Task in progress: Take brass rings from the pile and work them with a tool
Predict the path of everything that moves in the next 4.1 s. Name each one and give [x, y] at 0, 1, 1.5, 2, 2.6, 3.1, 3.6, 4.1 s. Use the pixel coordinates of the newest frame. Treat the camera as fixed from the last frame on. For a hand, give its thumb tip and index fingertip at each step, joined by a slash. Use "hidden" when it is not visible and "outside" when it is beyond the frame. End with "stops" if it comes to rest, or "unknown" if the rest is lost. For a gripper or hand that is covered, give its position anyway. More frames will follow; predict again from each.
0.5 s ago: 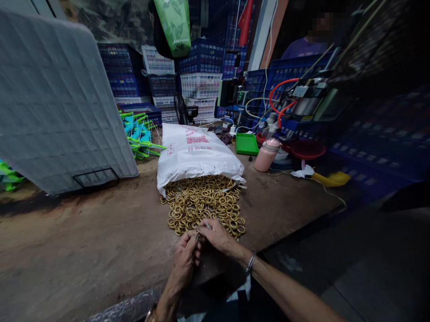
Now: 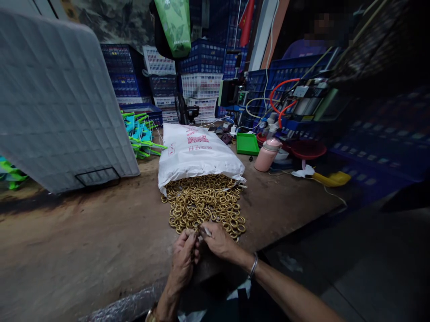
small trimming knife: [205, 231] [214, 198] [211, 198] [216, 216] [212, 225] [209, 230] [210, 229] [202, 241]
brass ring: hidden hidden hidden [208, 226] [207, 243] [202, 242] [202, 240] [200, 246]
right hand: [203, 232]/[203, 239] [216, 202]/[214, 199] [216, 202]/[212, 201] [211, 225]/[210, 224] [207, 242]/[206, 240] [202, 235]/[205, 244] [204, 231]/[206, 243] [210, 246]/[204, 242]

